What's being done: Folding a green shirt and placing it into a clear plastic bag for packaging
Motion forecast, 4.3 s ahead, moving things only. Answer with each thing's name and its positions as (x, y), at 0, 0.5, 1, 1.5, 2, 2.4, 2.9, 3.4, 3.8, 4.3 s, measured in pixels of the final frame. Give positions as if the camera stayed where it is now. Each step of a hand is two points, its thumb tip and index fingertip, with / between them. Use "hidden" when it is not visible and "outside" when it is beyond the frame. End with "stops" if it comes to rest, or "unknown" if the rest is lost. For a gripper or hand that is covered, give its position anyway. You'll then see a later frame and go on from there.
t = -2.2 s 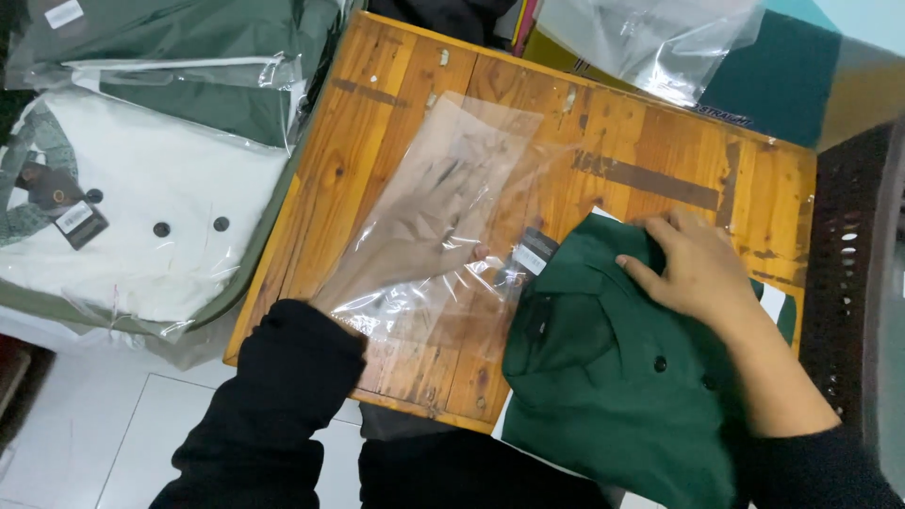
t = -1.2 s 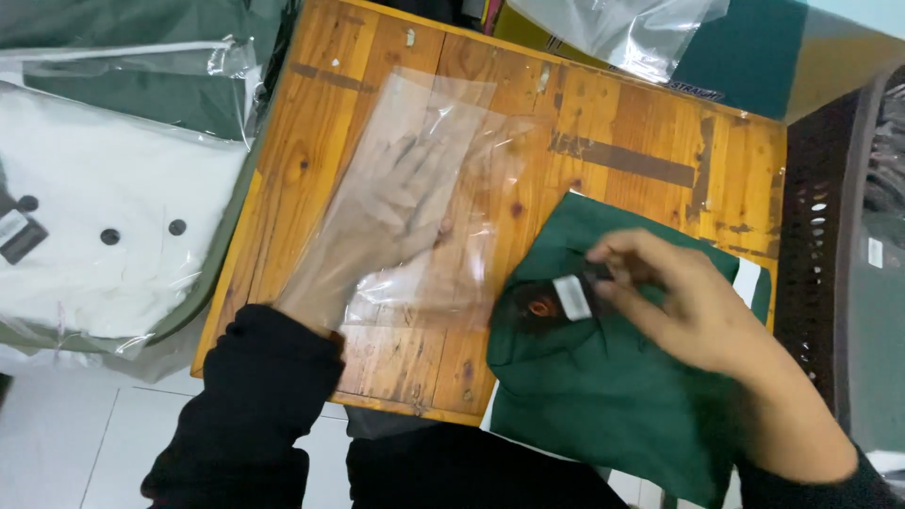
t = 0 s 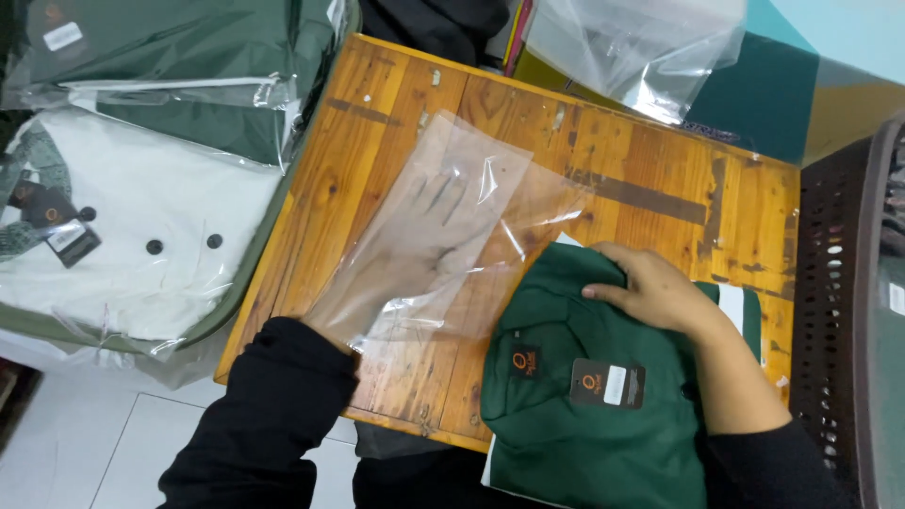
folded green shirt with white cuff: (622, 382) (608, 388) (610, 371) (607, 371) (604, 361) (607, 364) (624, 348) (627, 345) (627, 352) (615, 347)
clear plastic bag: (445, 233) (446, 256) (449, 262) (454, 277) (443, 273) (437, 255) (431, 217) (442, 215) (444, 228) (438, 225)
left hand: (488, 261)/(493, 210) (477, 268)/(506, 246) (482, 274)/(510, 236) (485, 292)/(491, 187) (343, 180)/(398, 118) (306, 169)/(348, 147) (476, 406)/(480, 325) (450, 360)/(458, 328) (448, 366)/(464, 332) (473, 409)/(458, 325)
right hand: (587, 289)/(575, 261) (570, 278)/(555, 272) (577, 257)/(572, 246) (561, 254)/(574, 246) (563, 238)/(573, 220) (566, 240)/(574, 228) (585, 226)/(610, 182) (478, 469)/(496, 404) (520, 425)/(493, 398) (478, 394)/(476, 367)

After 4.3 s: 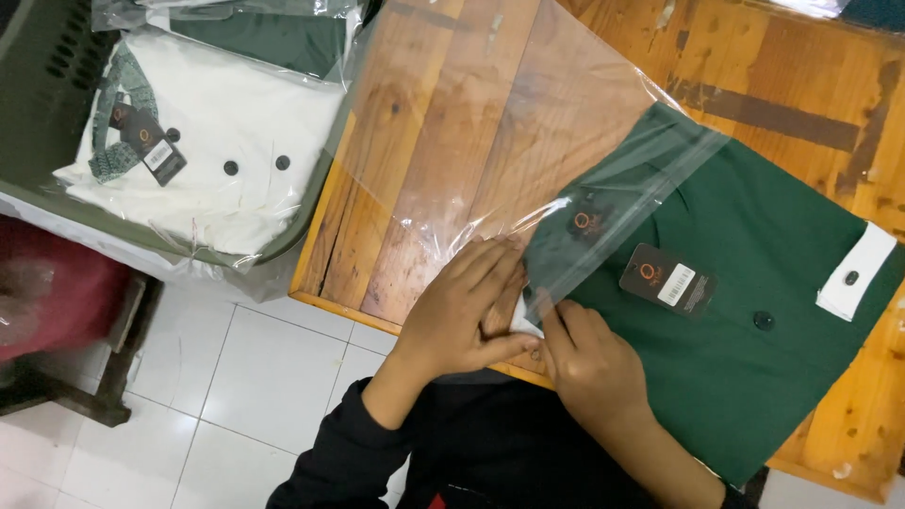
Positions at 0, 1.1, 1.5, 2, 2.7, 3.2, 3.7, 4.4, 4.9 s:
folded green shirt with white cuff: (710, 290) (681, 277) (673, 273) (669, 271) (662, 257) (617, 260) (579, 310) (580, 323) (588, 324)
clear plastic bag: (509, 141) (514, 130) (513, 135) (516, 137) (518, 130) (598, 86) (610, 112) (618, 173) (616, 180)
left hand: (536, 342)/(525, 254) (494, 287)/(491, 292) (486, 297)/(487, 300) (482, 297)/(483, 307) (502, 310)/(482, 294) (509, 255)/(521, 192) (463, 198)/(460, 187) (455, 250)/(461, 228) (470, 203)/(479, 201)
right hand: (542, 328)/(541, 301) (514, 290)/(506, 280) (515, 349)/(509, 306) (508, 335)/(492, 282) (620, 300)/(602, 269) (690, 282)/(735, 239) (750, 247)/(741, 248) (723, 340)/(720, 315) (741, 272)/(738, 267)

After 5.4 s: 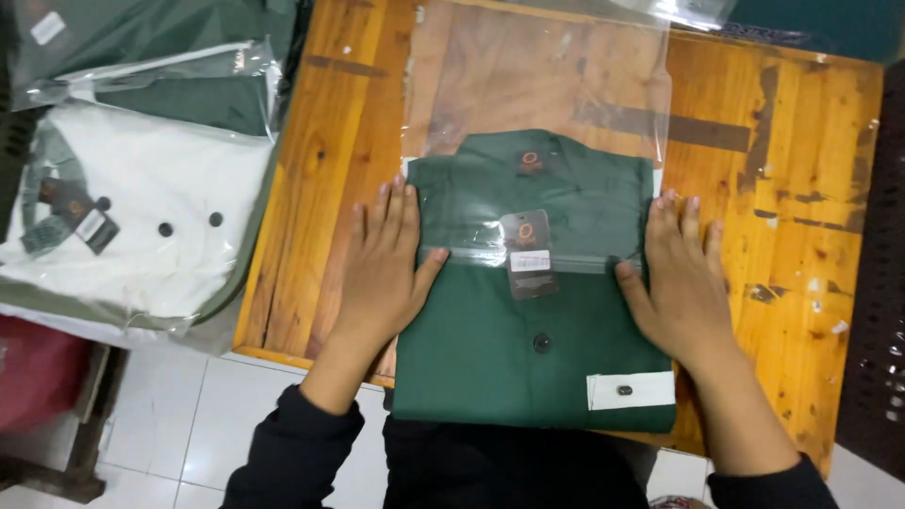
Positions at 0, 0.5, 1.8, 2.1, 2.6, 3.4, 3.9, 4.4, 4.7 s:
clear plastic bag: (534, 134) (534, 123) (533, 129) (544, 133) (531, 123) (531, 109) (539, 112) (561, 146) (558, 148)
left hand: (445, 247)/(413, 186) (586, 272)/(583, 275) (618, 290)/(607, 261) (398, 221)/(387, 212) (397, 250)/(398, 254) (431, 284)/(404, 244) (420, 256)/(387, 209) (424, 271)/(413, 262) (391, 254)/(391, 231)
right hand: (625, 259)/(659, 197) (580, 352)/(592, 315) (586, 308)/(585, 269) (726, 246)/(705, 267) (668, 245)/(663, 269) (653, 256)/(663, 211) (658, 246)/(654, 229) (677, 317)/(659, 288) (683, 317)/(686, 267)

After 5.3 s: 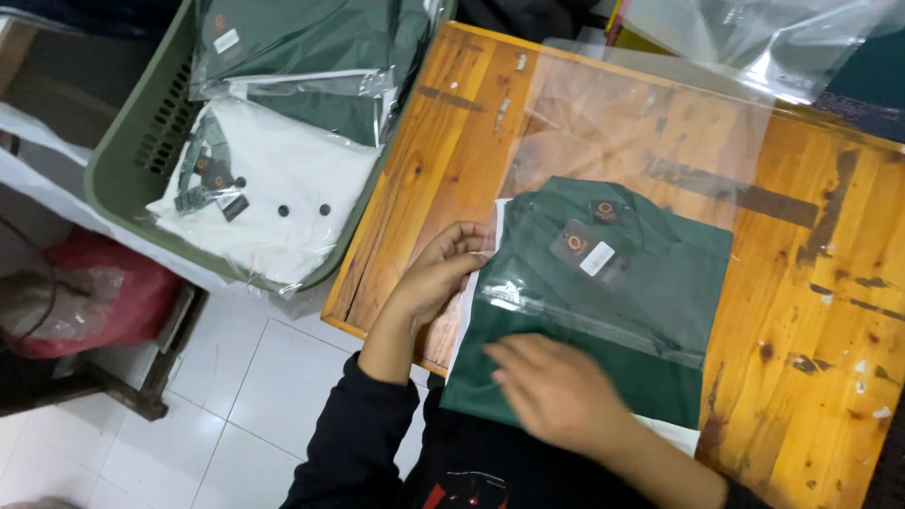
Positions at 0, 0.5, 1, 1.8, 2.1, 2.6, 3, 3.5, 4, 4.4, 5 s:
folded green shirt with white cuff: (591, 314) (582, 315) (580, 278) (574, 259) (574, 259) (583, 323) (583, 336) (602, 259) (596, 321) (598, 323) (593, 312)
clear plastic bag: (622, 205) (605, 196) (593, 172) (582, 152) (585, 157) (605, 215) (605, 249) (623, 191) (617, 252) (618, 243) (612, 231)
left hand: (483, 260)/(487, 235) (476, 258)/(474, 217) (474, 252)/(476, 227) (457, 236)/(449, 215) (464, 252)/(462, 249) (465, 298)/(468, 311) (460, 336)/(459, 347) (479, 262)/(481, 274) (485, 310)/(475, 277) (493, 334)/(496, 288) (495, 353)/(491, 339)
right hand: (505, 371)/(493, 343) (468, 385)/(460, 318) (466, 339)/(483, 257) (666, 290)/(668, 286) (702, 265)/(699, 265) (705, 373)/(697, 353) (701, 421)/(686, 399) (723, 348)/(709, 358) (717, 385)/(726, 437) (740, 413)/(740, 398) (694, 421)/(715, 398)

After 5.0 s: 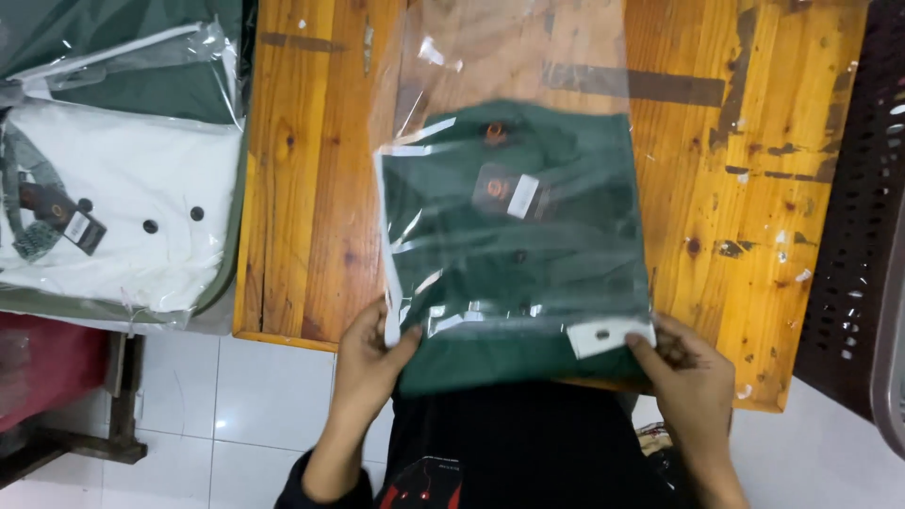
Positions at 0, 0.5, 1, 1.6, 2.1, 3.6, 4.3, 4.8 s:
folded green shirt with white cuff: (516, 252) (530, 195) (529, 196) (527, 194) (526, 196) (547, 194) (549, 188) (550, 179)
clear plastic bag: (509, 163) (528, 119) (524, 123) (520, 128) (523, 126) (549, 127) (539, 124) (543, 120)
left hand: (420, 325)/(412, 311) (410, 305)/(395, 261) (415, 288)/(397, 262) (414, 268)/(396, 254) (404, 265)/(385, 228) (413, 303)/(418, 219) (479, 295)/(470, 270) (489, 335)/(519, 294)
right hand: (632, 336)/(650, 308) (639, 291)/(671, 247) (497, 299)/(486, 270) (442, 290)/(426, 287) (677, 227)/(666, 216) (692, 289)/(683, 249) (652, 281)/(718, 249) (533, 335)/(570, 279)

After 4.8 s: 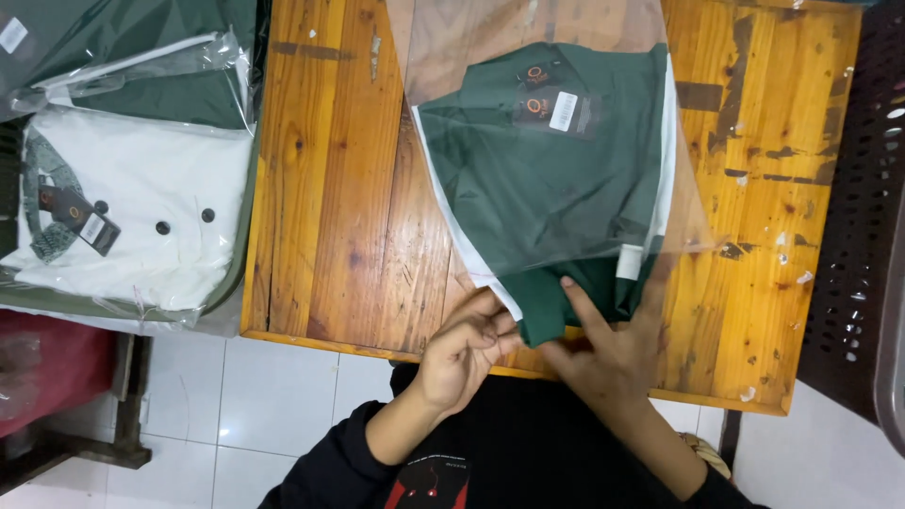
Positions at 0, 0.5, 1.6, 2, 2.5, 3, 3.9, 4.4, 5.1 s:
folded green shirt with white cuff: (552, 184) (551, 215) (514, 191) (486, 127) (504, 147) (501, 146) (510, 153) (508, 157) (508, 148)
clear plastic bag: (544, 127) (542, 151) (516, 162) (494, 141) (501, 150) (499, 149) (507, 153) (502, 149) (501, 142)
left hand: (491, 335)/(521, 296) (441, 265)/(473, 247) (472, 248)/(516, 249) (458, 249)/(525, 250) (435, 342)/(481, 361) (464, 341)/(407, 253) (460, 160)/(428, 91) (482, 159)/(471, 82) (556, 293)/(554, 277)
right hand: (535, 337)/(571, 281) (613, 331)/(613, 322) (574, 288)/(556, 296) (526, 221)/(519, 214) (549, 335)/(560, 316) (478, 323)/(456, 273) (518, 320)/(527, 244) (513, 344)/(493, 292) (540, 309)/(544, 259)

